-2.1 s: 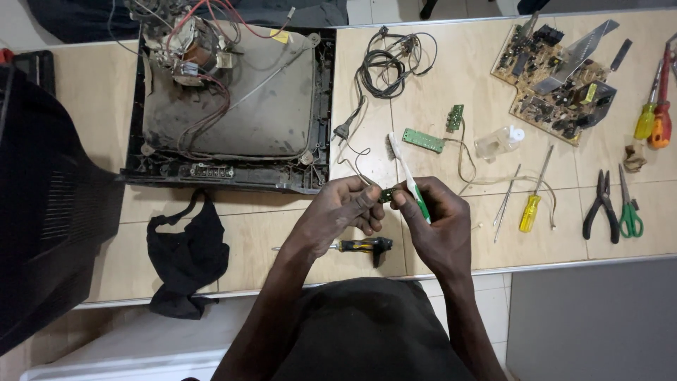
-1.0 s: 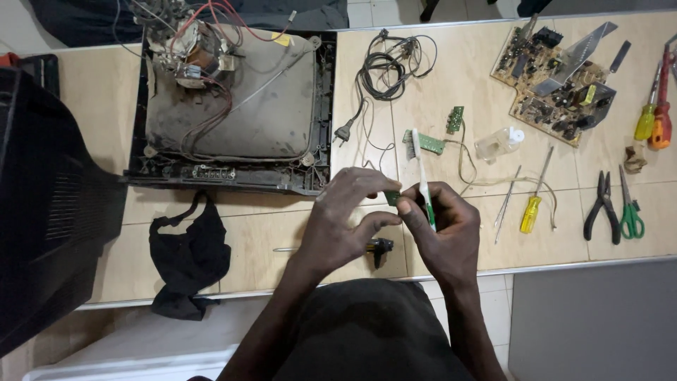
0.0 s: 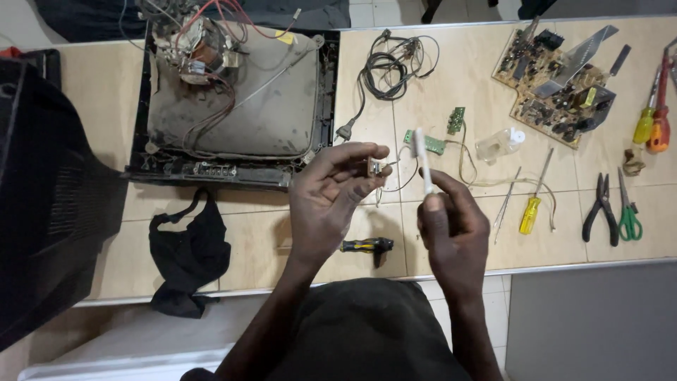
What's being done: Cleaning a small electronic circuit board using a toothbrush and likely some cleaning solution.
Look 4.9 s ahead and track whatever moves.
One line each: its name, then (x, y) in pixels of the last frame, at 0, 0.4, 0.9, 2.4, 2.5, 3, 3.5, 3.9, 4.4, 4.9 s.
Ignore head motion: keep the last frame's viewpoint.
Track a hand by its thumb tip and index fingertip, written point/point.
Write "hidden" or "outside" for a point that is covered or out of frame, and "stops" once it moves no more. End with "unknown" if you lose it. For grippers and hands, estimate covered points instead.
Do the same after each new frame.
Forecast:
white and green toothbrush: (428, 186) (412, 195) (402, 197) (395, 204) (395, 198) (373, 212) (394, 202) (381, 198) (396, 209) (396, 197)
small circuit board with wires: (377, 167) (369, 156) (373, 161) (371, 166) (373, 169) (352, 151) (355, 160) (362, 177) (350, 159) (370, 174)
left hand: (375, 179)/(372, 145) (372, 165)/(367, 138) (378, 170)/(370, 140) (378, 173)/(369, 147) (384, 180)/(373, 153) (355, 162)/(348, 134) (357, 173)/(351, 144) (363, 190)/(358, 159) (349, 171)/(350, 142) (371, 187)/(372, 154)
right hand: (434, 197)/(426, 173) (420, 205)/(414, 181) (413, 208)/(403, 184) (404, 216)/(399, 192) (403, 210)/(399, 186) (380, 224)/(373, 202) (404, 215)/(397, 191) (391, 211)/(384, 189) (404, 226)/(399, 204) (403, 213)/(402, 196)

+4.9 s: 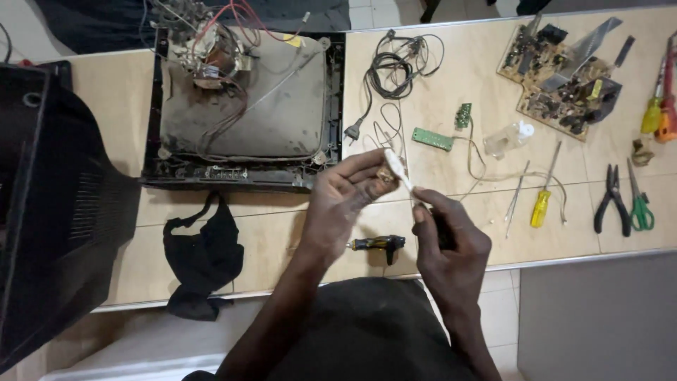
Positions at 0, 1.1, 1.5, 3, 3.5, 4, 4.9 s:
white and green toothbrush: (413, 194) (388, 209) (384, 199) (382, 204) (384, 200) (384, 205) (390, 208)
small circuit board with wires: (385, 173) (356, 177) (362, 178) (350, 177) (353, 178) (351, 176) (356, 166)
left hand: (388, 185)/(386, 153) (358, 186)/(359, 153) (362, 182)/(365, 156) (352, 187)/(351, 157) (353, 189)/(356, 160) (349, 185)/(351, 159) (355, 179)/(355, 150)
right hand: (420, 210)/(418, 193) (394, 223)/(389, 206) (394, 211)/(387, 194) (387, 222)/(383, 207) (389, 219)/(385, 206) (388, 223)/(385, 208) (398, 229)/(391, 215)

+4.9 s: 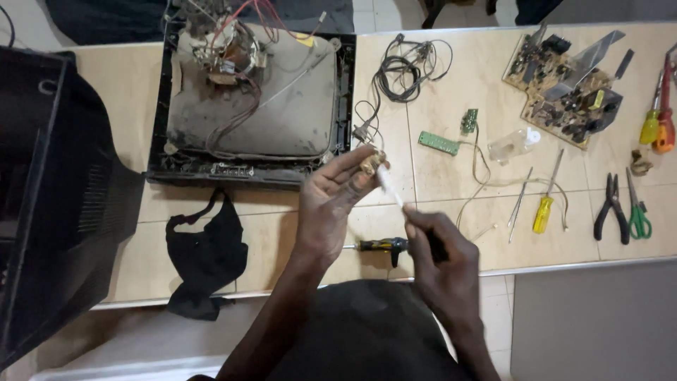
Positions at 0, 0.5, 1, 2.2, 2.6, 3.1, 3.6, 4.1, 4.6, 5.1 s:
white and green toothbrush: (403, 207) (463, 207) (412, 218) (406, 203) (407, 213) (403, 203) (404, 200) (397, 217) (406, 213) (401, 217)
small circuit board with wires: (371, 164) (374, 152) (365, 157) (384, 179) (378, 176) (379, 181) (381, 176) (370, 172) (375, 181) (375, 187)
left hand: (371, 177)/(370, 149) (356, 158)/(382, 142) (357, 166)/(371, 143) (385, 199)/(383, 163) (376, 192)/(377, 156) (377, 194)/(377, 163) (380, 193)/(378, 158) (365, 188)/(366, 149) (374, 193)/(369, 158) (377, 203)/(371, 172)
right hand: (411, 228)/(404, 214) (469, 221)/(469, 212) (420, 232)/(415, 218) (416, 223)/(412, 200) (419, 233)/(416, 213) (411, 221)/(410, 199) (411, 218)/(409, 197) (405, 236)/(403, 216) (417, 233)/(415, 214) (409, 235)/(407, 214)

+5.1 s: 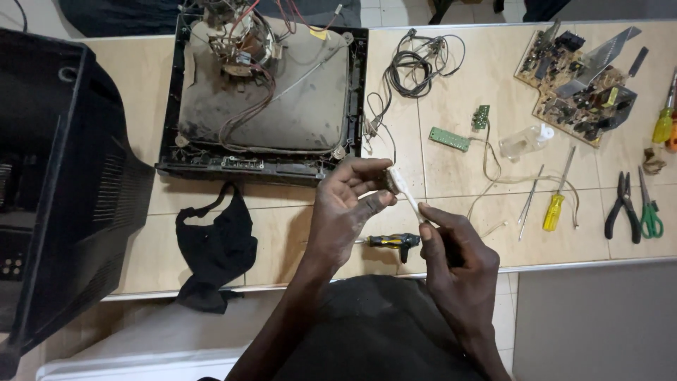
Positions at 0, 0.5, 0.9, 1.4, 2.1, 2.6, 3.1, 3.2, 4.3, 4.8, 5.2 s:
white and green toothbrush: (417, 211) (435, 216) (447, 229) (473, 198) (433, 203) (447, 207) (443, 221) (441, 219) (437, 213) (428, 211) (426, 211)
small circuit board with wires: (390, 181) (399, 184) (403, 189) (418, 198) (419, 200) (414, 199) (409, 190) (407, 191) (411, 186) (417, 176) (424, 188)
left hand: (393, 197)/(386, 166) (397, 182)/(394, 162) (402, 186)/(394, 160) (417, 195)/(411, 168) (416, 208)/(405, 187) (421, 202)/(430, 189) (397, 189)/(413, 186) (395, 191)/(412, 185) (401, 188)/(414, 175) (410, 186)/(427, 165) (418, 188)/(434, 179)
right hand: (426, 229)/(423, 208) (444, 236)/(442, 215) (461, 252)/(455, 232) (480, 216)/(480, 194) (423, 217)/(428, 207) (418, 213)/(428, 214) (457, 235)/(450, 222) (452, 233)/(447, 220) (448, 226)/(446, 212) (437, 224)/(435, 210) (434, 221)/(433, 211)

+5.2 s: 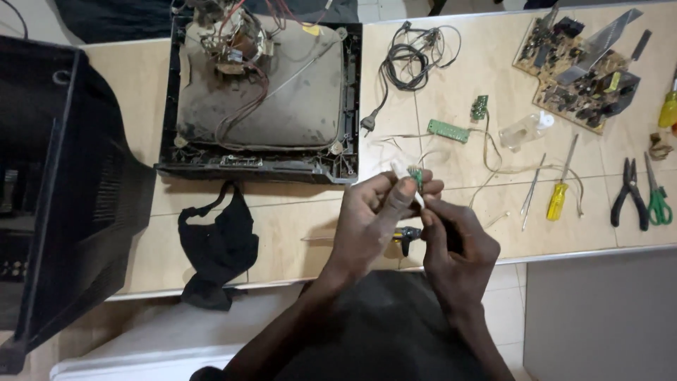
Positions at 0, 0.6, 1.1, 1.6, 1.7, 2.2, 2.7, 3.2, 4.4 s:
white and green toothbrush: (421, 201) (450, 201) (441, 202) (456, 207) (455, 208) (441, 206) (426, 210) (435, 193) (483, 189)
small circuit board with wires: (416, 177) (372, 171) (364, 182) hidden hidden hidden hidden hidden (403, 176)
left hand: (408, 177)/(427, 168) (379, 167)/(395, 163) (368, 179)/(379, 181) (370, 174)/(370, 198) (367, 177)/(365, 197) (380, 178)/(379, 199) (349, 169)/(360, 185) (375, 158)/(403, 155) (396, 159)/(425, 145)
right hand: (429, 211)/(428, 201) (459, 210)/(456, 201) (450, 212)/(449, 201) (464, 215)/(462, 205) (464, 217)/(463, 205) (450, 217)/(448, 206) (435, 220)/(434, 209) (447, 202)/(442, 192) (489, 201)/(489, 188)

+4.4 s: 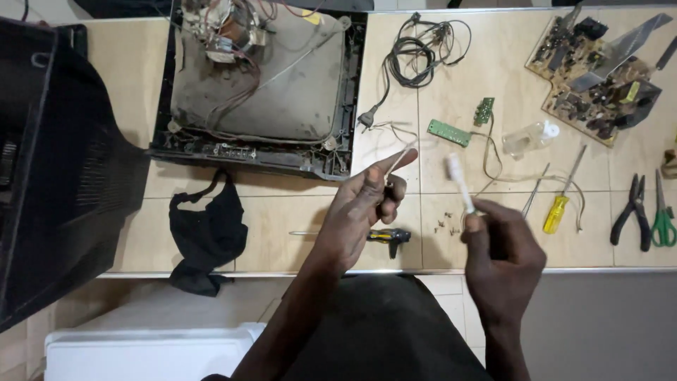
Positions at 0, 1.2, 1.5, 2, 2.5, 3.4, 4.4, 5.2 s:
white and green toothbrush: (469, 204) (485, 168) (455, 177) (505, 156) (461, 182) (482, 203) (439, 203) (427, 185)
small circuit board with wires: (385, 185) (386, 179) (385, 181) (383, 183) (382, 161) (383, 170) (395, 175) (396, 176)
left hand: (376, 169)/(412, 154) (369, 158)/(408, 155) (403, 182)/(426, 162) (389, 179)/(411, 147) (390, 174)/(395, 141) (387, 186)/(402, 153) (405, 176)/(419, 156) (402, 188)/(416, 155)
right hand: (473, 217)/(475, 204) (492, 176)/(494, 169) (458, 185)/(458, 175) (511, 169)/(512, 157) (469, 192)/(466, 182) (491, 212)/(495, 203) (443, 219)/(448, 207) (434, 202)/(440, 187)

